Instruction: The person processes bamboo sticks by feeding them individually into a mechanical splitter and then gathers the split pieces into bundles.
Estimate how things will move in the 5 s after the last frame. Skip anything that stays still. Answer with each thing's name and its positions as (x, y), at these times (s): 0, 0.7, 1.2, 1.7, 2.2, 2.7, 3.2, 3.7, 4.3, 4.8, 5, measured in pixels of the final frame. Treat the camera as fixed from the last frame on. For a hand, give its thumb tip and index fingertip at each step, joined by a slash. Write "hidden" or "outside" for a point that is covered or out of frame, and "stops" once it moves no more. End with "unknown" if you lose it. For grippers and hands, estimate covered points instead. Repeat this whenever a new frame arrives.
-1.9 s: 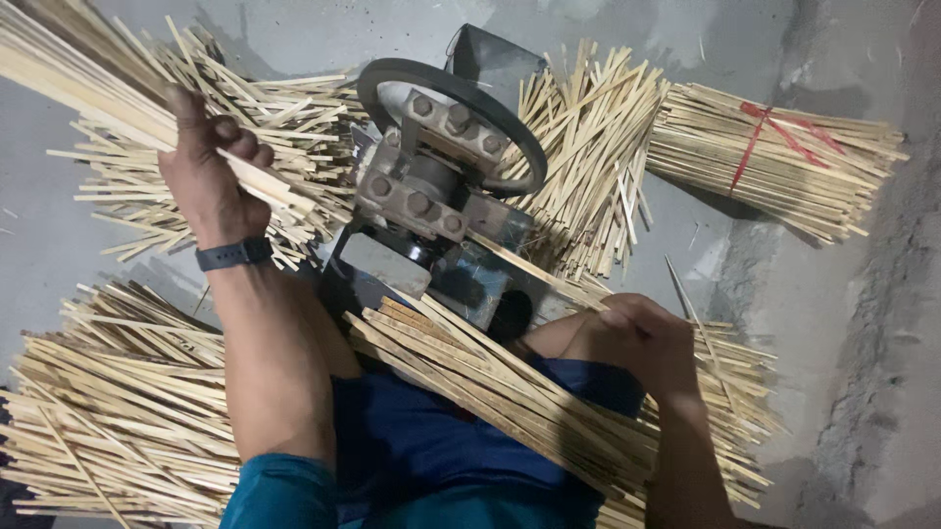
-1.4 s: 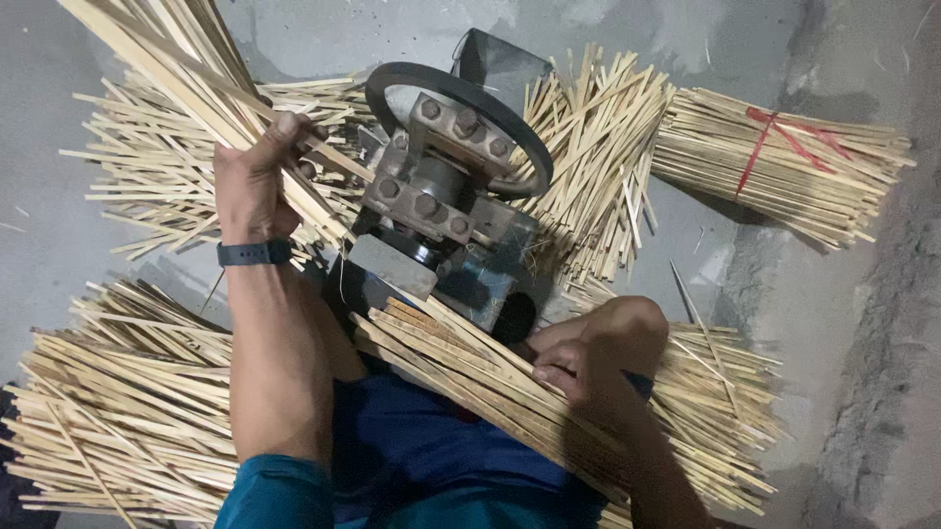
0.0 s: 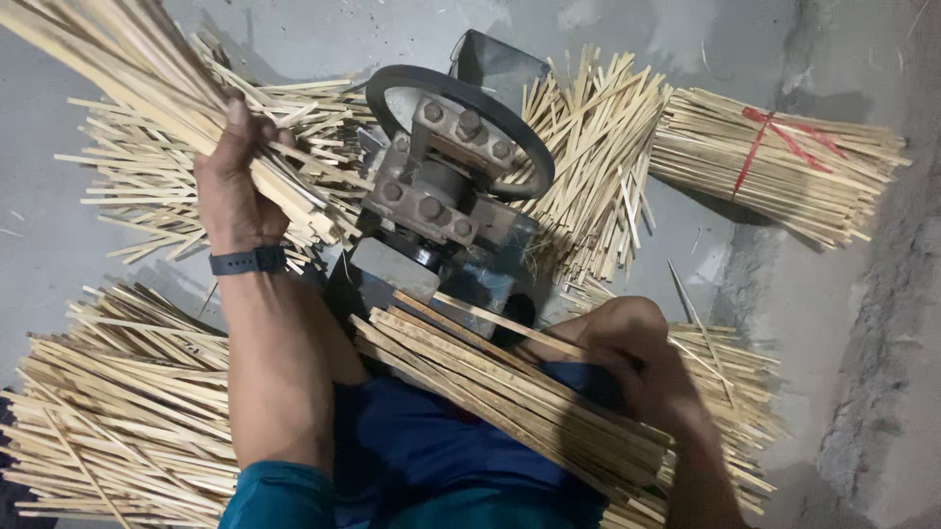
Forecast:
thick bundle of split bamboo strips: (174, 100) (213, 106) (231, 101) (230, 102) (149, 111) (225, 100) (173, 98) (212, 101) (154, 109) (210, 102) (228, 104)
left hand: (241, 100)/(250, 101) (282, 120)/(269, 109) (311, 126)/(282, 108) (301, 116)/(287, 103) (211, 103)/(226, 117) (307, 124)/(300, 121) (231, 107)/(231, 89) (302, 129)/(280, 109) (212, 102)/(223, 91) (293, 127)/(279, 110) (297, 122)/(289, 108)
right hand: (609, 360)/(604, 354) (646, 332)/(636, 323) (590, 309)/(595, 296) (553, 380)/(550, 372) (632, 318)/(632, 327) (550, 366)/(555, 364) (608, 356)/(607, 350) (573, 302)/(578, 286) (656, 340)/(655, 331) (567, 326)/(582, 303) (559, 373)/(558, 369)

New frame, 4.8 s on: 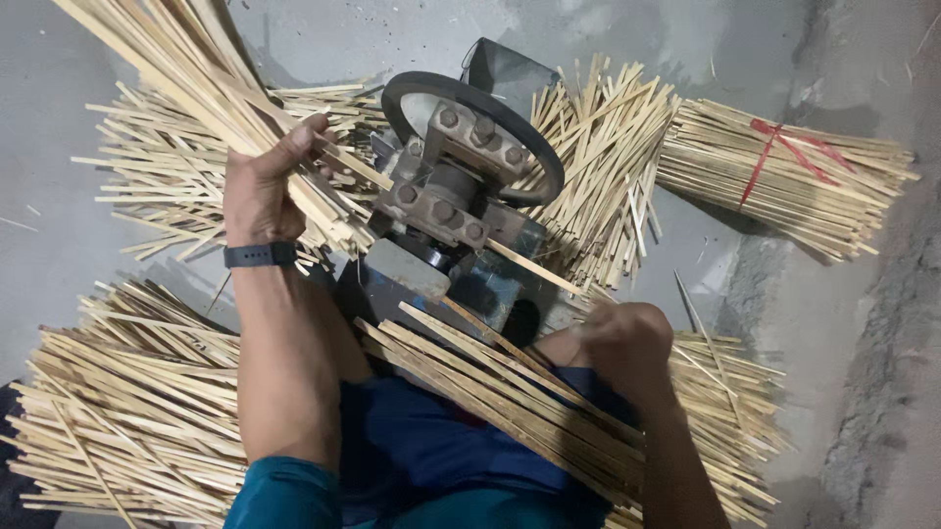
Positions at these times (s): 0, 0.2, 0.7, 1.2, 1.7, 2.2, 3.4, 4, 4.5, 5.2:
thick bundle of split bamboo strips: (228, 106) (245, 107) (165, 115) (238, 101) (239, 105) (214, 96) (557, 145) (671, 221) (645, 173) hidden
bunch of unsplit bamboo sticks: (518, 406) (518, 406) (518, 406) (518, 406) (518, 406) (518, 406) (518, 406) (505, 404) (489, 392) (493, 367)
left hand: (308, 130)/(294, 113) (312, 125)/(303, 111) (208, 109)/(208, 88) (319, 131)/(296, 112) (302, 121)/(279, 103) (302, 128)/(280, 110) (489, 316)/(476, 298) (565, 433)/(545, 319) (517, 390)/(542, 341) (516, 387)/(540, 329)
right hand: (573, 329)/(588, 306) (564, 376)/(563, 372) (620, 360)/(619, 359) (587, 311)/(586, 302) (626, 359)/(621, 351) (581, 308)/(590, 285) (591, 423)/(595, 302) (617, 227)/(613, 227) (547, 312)/(546, 289) (557, 378)/(554, 377)

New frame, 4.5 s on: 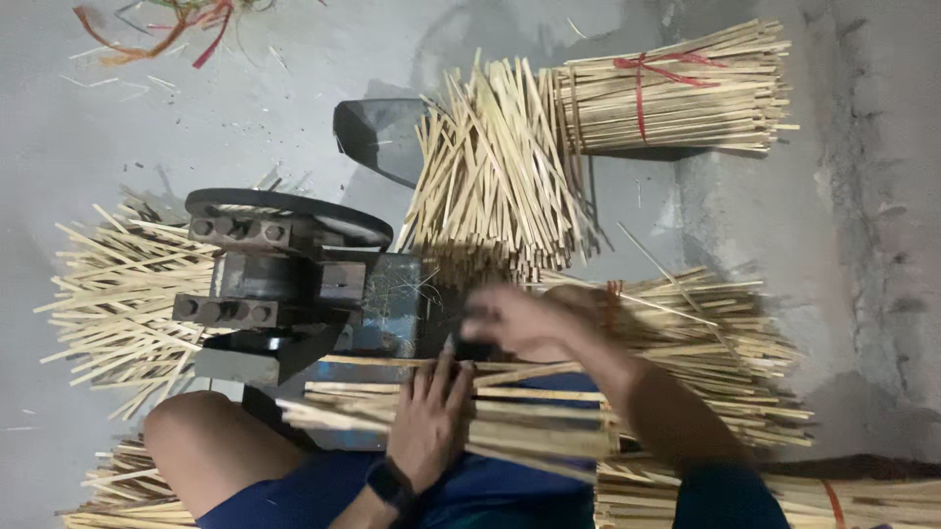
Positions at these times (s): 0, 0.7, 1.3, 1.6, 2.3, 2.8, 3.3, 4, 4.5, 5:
bunch of unsplit bamboo sticks: (456, 419) (447, 397) (444, 404) stops
thin bundle of split bamboo strips: hidden hidden hidden hidden (62, 267) (71, 272) (80, 256) (110, 269) (76, 290) (130, 274)
left hand: (458, 415)/(460, 362) (453, 414)/(447, 354) (442, 450)/(407, 406) (290, 417)/(279, 430) (139, 263)/(157, 248) (116, 274)/(147, 269) (123, 263)/(162, 252) (136, 261)/(161, 266) (67, 286)/(122, 264) (147, 255)/(176, 260)
right hand: (463, 331)/(466, 306) (490, 392)/(490, 390) (548, 356)/(546, 351) (524, 321)/(528, 320) (507, 353)/(506, 350) (533, 314)/(540, 308) (503, 374)/(507, 367) (485, 340)/(485, 321) (562, 314)/(567, 316) (514, 325)/(522, 313)

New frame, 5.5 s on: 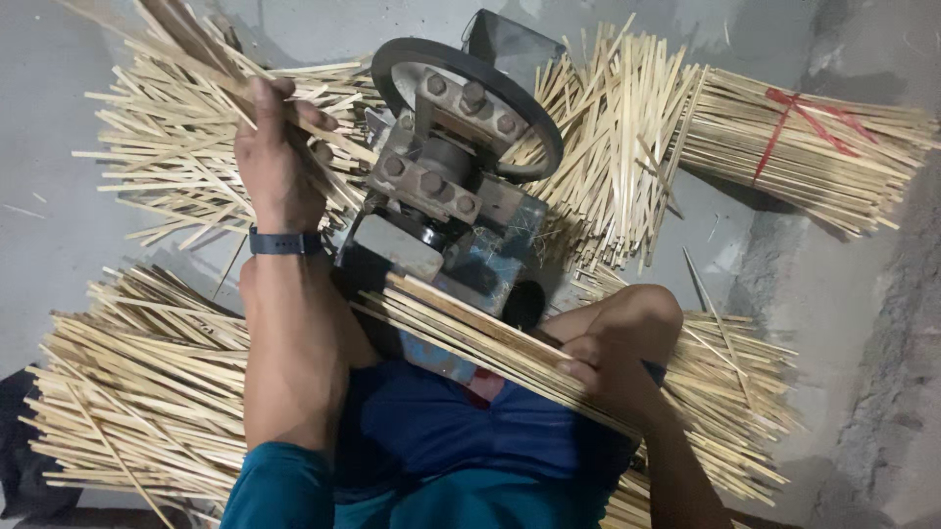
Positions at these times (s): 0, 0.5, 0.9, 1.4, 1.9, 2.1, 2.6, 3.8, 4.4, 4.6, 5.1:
thin bundle of split bamboo strips: (243, 91) (237, 102) (254, 94) (185, 112) (262, 93) (249, 89) (199, 99) (180, 93) (221, 90) (187, 98) (235, 101)
left hand: (250, 84)/(284, 92) (267, 86)/(289, 103) (297, 89)/(312, 114) (195, 98)/(244, 109) (309, 82)/(325, 116) (286, 84)/(308, 103) (230, 85)/(261, 102) (221, 89)/(255, 119) (261, 88)/(280, 105) (221, 92)/(253, 108) (299, 96)/(289, 95)
right hand: (562, 365)/(563, 363) (640, 304)/(636, 296) (572, 329)/(568, 317) (665, 306)/(659, 310) (550, 373)/(553, 369) (605, 349)/(604, 352) (633, 338)/(629, 329) (595, 286)/(593, 276) (640, 338)/(635, 340) (650, 318)/(643, 317) (615, 298)/(620, 286)

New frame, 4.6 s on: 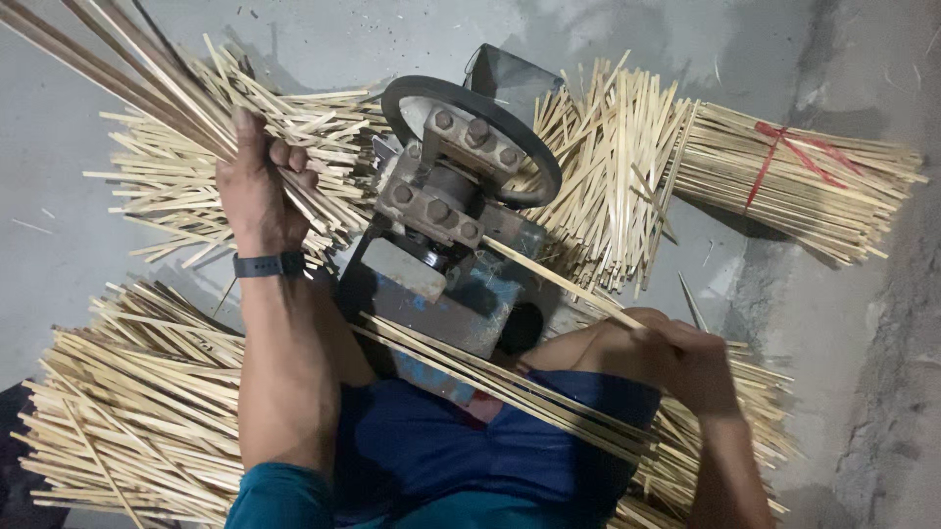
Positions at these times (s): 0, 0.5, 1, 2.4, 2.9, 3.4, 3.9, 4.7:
thin bundle of split bamboo strips: (203, 118) (249, 121) (256, 118) (246, 105) (204, 110) (235, 111) (244, 116) (214, 115)
left hand: (236, 112)/(265, 127) (310, 118)/(300, 115) (313, 119)/(304, 117) (303, 116)/(307, 126) (244, 100)/(268, 106) (301, 114)/(291, 113) (297, 113)/(302, 121) (266, 105)/(275, 114)
right hand: (642, 335)/(635, 334) (608, 314)/(613, 303) (608, 325)/(614, 310) (582, 333)/(579, 315) (593, 376)/(594, 376) (602, 318)/(605, 307) (567, 390)/(570, 383) (613, 373)/(611, 361)

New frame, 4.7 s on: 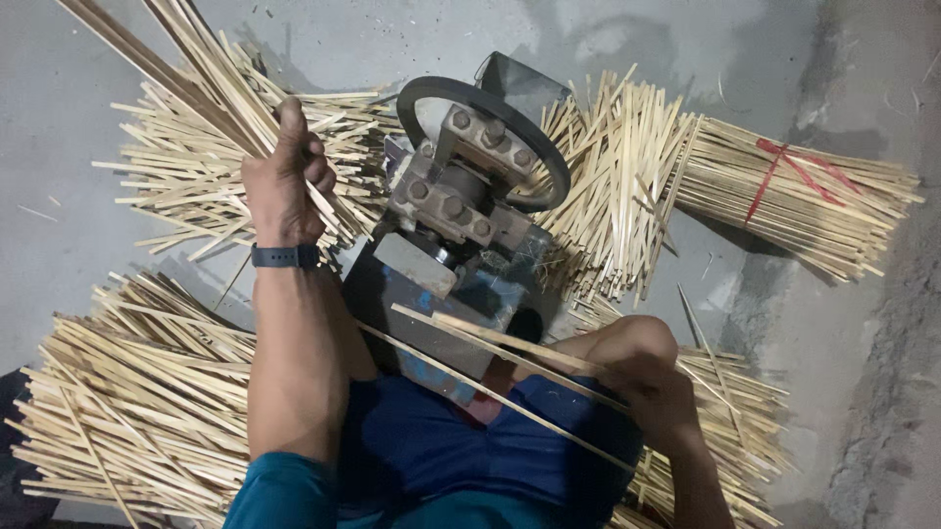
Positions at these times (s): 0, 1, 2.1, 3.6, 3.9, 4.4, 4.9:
thin bundle of split bamboo strips: (243, 115) (264, 107) (264, 107) (221, 110) (250, 109) (261, 108) (274, 115)
flat bamboo stick: (515, 360) (515, 360) (515, 360) (523, 371) (526, 376) (591, 298) (397, 185)
flat bamboo stick: (556, 357) (586, 304) (814, 373) hidden hidden hidden hidden
left hand: (294, 107)/(300, 116) (336, 129)/(320, 117) (328, 124)/(316, 116) (264, 101)/(286, 111) (293, 101)/(302, 115) (316, 112)/(312, 116) (336, 120)/(328, 114)
right hand: (615, 382)/(613, 370) (609, 348)/(622, 338) (795, 367)/(776, 365) (605, 384)/(602, 381) (580, 387)/(593, 382) (648, 338)/(643, 339) (557, 369)/(564, 365)

